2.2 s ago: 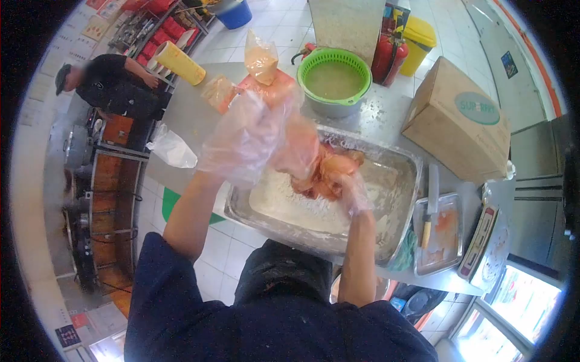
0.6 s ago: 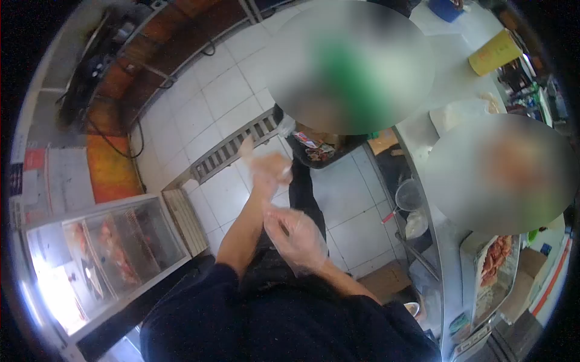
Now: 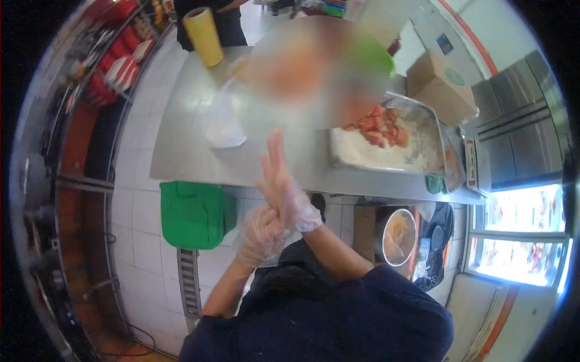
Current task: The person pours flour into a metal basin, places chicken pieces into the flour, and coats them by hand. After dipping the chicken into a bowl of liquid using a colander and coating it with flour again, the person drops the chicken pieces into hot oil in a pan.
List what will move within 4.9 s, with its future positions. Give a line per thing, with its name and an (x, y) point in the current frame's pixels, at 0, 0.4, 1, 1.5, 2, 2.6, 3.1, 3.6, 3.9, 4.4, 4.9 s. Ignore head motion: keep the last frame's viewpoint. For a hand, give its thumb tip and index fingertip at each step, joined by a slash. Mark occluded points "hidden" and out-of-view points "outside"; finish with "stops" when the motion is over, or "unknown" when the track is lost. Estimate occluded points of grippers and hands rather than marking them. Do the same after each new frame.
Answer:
green plastic colander: (373, 58) (373, 58) (371, 58) (378, 45) (379, 43) (372, 58) stops
batch of chicken pieces: (381, 127) (381, 127) (381, 127) (381, 127) (381, 127) (381, 127) (375, 107) (379, 113) (376, 121) (373, 133) (375, 123)
left hand: (288, 227)/(284, 220) (334, 84)/(341, 74) (357, 38)/(353, 39) (358, 38)/(354, 36) (362, 34)/(356, 30) (351, 129)/(348, 136) (356, 92)/(359, 107) (364, 93)/(363, 104) (354, 95)/(354, 102) (359, 124)/(360, 130) (353, 103)/(349, 120)
right hand: (263, 183)/(273, 144) (371, 131)/(370, 125) (386, 70)/(389, 74) (402, 60)/(402, 60) (405, 51)/(405, 51) (401, 142)/(397, 151) (401, 125)/(395, 130) (401, 117)/(392, 122) (386, 100)/(377, 105) (400, 132)/(395, 136) (401, 110)/(393, 116)

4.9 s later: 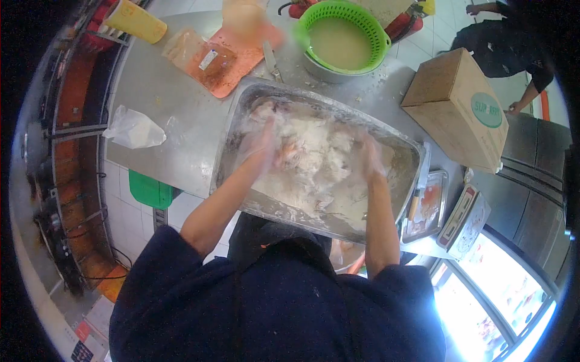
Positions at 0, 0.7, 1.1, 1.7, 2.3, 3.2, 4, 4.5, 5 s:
batch of chicken pieces: (304, 147) (299, 160) (305, 158) (299, 158) (315, 149) (303, 156) (304, 167) (305, 156) (298, 164)
left hand: (272, 115)/(276, 130) (283, 141)/(295, 149) (282, 118)/(281, 125) (269, 145)/(278, 152) (300, 124)/(283, 124) (289, 152)/(289, 149) (283, 146)/(285, 145) (289, 141)/(271, 142) (271, 141)/(273, 143)
right hand: (361, 133)/(353, 134) (339, 168)/(342, 167) (365, 141)/(356, 139) (335, 184)/(333, 178) (366, 141)/(361, 135) (326, 184)/(324, 170) (347, 155)/(346, 148) (358, 153)/(360, 158) (339, 177)/(337, 169)

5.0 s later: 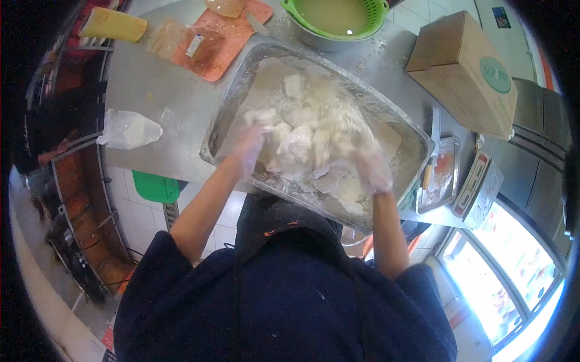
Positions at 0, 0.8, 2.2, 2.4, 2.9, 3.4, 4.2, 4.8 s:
batch of chicken pieces: (304, 140) (311, 127) (299, 112) (287, 119) (300, 140) (306, 146) outside (329, 14)
left hand: (272, 119)/(274, 121) (292, 84)/(286, 85) (270, 82)/(263, 86) (255, 113)/(245, 111) (283, 131)/(275, 134) (300, 123)/(315, 128) (314, 119)/(315, 115) (278, 130)/(268, 125)
right hand: (350, 150)/(346, 142) (347, 107)/(347, 101) (308, 83)/(312, 79) (291, 106)/(294, 93) (334, 146)/(341, 138) (328, 144)/(326, 123) outside (331, 150)/(339, 139)

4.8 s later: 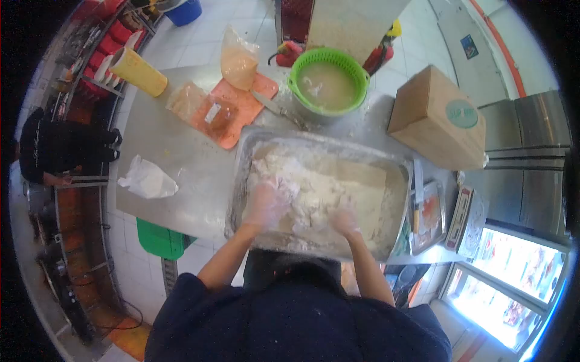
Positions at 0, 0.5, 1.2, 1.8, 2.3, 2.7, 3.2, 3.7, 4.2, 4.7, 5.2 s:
batch of chicken pieces: (317, 89) (317, 89) (317, 89) (317, 89) (317, 89) (317, 89) (318, 79) (329, 83) (329, 83) (324, 84) (324, 92)
left hand: (288, 189)/(279, 186) (297, 209)/(281, 196) (294, 171)/(286, 161) (264, 171)/(262, 173) (269, 175)/(267, 173) (295, 170)/(293, 169) (285, 161)/(276, 159) (285, 167)/(283, 158) (329, 200)/(322, 193) (286, 103)/(283, 107) (297, 78)/(284, 82)
right hand: (331, 206)/(337, 196) (336, 212)/(344, 205) (346, 130)/(335, 122) (334, 180)/(338, 180) (323, 189)/(321, 180) (324, 165)/(318, 153) (316, 81)/(317, 72) (327, 210)/(335, 208) (328, 201)/(326, 187) (323, 86)/(323, 78) (356, 74)/(366, 76)

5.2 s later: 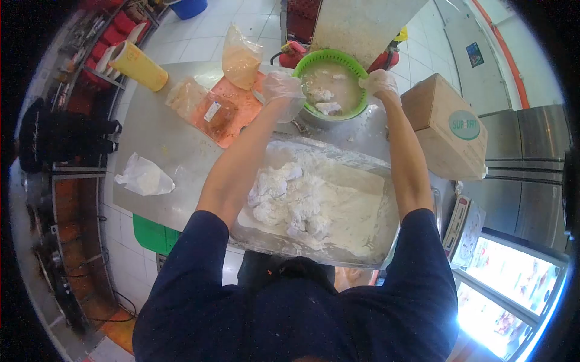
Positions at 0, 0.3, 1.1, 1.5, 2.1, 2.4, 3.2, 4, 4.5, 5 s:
green plastic colander: (331, 85) (333, 78) (345, 80) (370, 189) (339, 82) (329, 86) stops
batch of chicken pieces: (326, 96) (330, 84) (344, 88) (349, 144) (350, 225) stops
batch of chicken pieces: (288, 199) (288, 199) (288, 199) (288, 199) (293, 202) (285, 195) (292, 203) (280, 206) (288, 219) (280, 198)
left hand: (300, 80)/(286, 83) (296, 70)/(289, 73) (306, 73)/(298, 71) (330, 212)/(328, 207) (283, 173)/(277, 168) (283, 178)/(275, 171) (283, 188)/(277, 185) (266, 186)/(261, 185) (289, 211)/(279, 200) (291, 188)/(284, 181)
right hand: (360, 80)/(370, 82) (367, 74)/(375, 80) (392, 81)/(392, 83) (411, 207)/(412, 200) (375, 94)/(383, 96) (304, 190)/(311, 185) (329, 185)/(328, 171) (303, 222)/(311, 217) (313, 226)/(325, 214) (338, 169)/(339, 157)

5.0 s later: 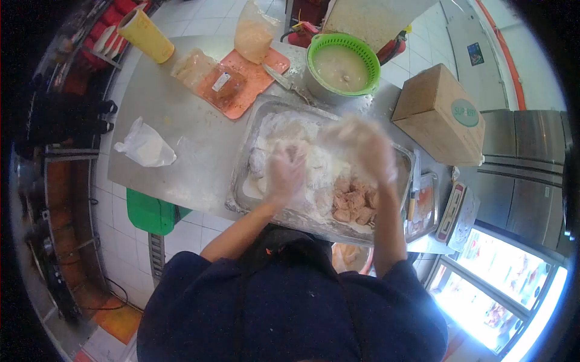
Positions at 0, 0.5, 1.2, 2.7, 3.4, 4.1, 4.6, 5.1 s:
green plastic colander: (343, 64) (343, 64) (343, 64) (343, 64) (343, 64) (345, 62) (367, 35) (353, 55)
batch of chicken pieces: (295, 163) (297, 183) (296, 169) (303, 176) (338, 72) (347, 70) (363, 41) (350, 57)
left hand: (306, 154)/(298, 148) (314, 188)/(311, 187) (290, 168)/(283, 159) (284, 164)/(271, 157) (306, 94)/(304, 88) (321, 41)/(318, 39) (324, 7)/(316, 9) (310, 35)/(308, 29)
right hand: (353, 138)/(353, 128) (346, 66)/(354, 62) (307, 167)/(308, 147) (321, 150)/(325, 140) (362, 74)/(368, 70) (370, 77)/(382, 86) (401, 52)/(406, 60) (389, 66)/(393, 73)

